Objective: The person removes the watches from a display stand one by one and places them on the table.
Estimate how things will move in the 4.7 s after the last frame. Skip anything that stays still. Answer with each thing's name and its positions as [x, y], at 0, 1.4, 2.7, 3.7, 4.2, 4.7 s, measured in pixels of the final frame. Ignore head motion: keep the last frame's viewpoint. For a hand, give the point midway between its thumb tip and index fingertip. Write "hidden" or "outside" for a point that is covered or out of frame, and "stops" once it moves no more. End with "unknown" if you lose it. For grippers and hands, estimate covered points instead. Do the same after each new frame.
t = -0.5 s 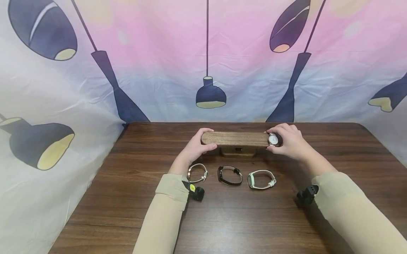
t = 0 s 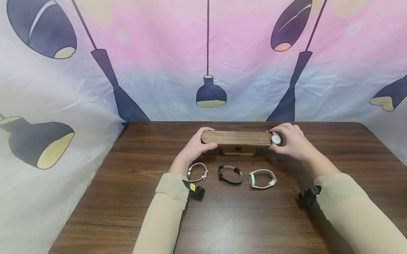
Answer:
silver watch with round white dial: [276, 139] [277, 139] [284, 138] [294, 143] [298, 147] [303, 151]
right hand: [266, 140] [264, 139] [273, 139] [285, 146] [290, 150] [295, 154]

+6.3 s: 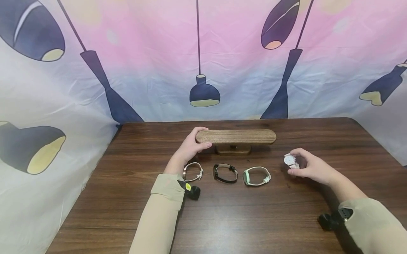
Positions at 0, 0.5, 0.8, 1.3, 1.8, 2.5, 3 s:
silver watch with round white dial: [290, 160] [287, 163] [285, 167] [280, 172] stops
right hand: [285, 164] [283, 167] [280, 171] [277, 174] stops

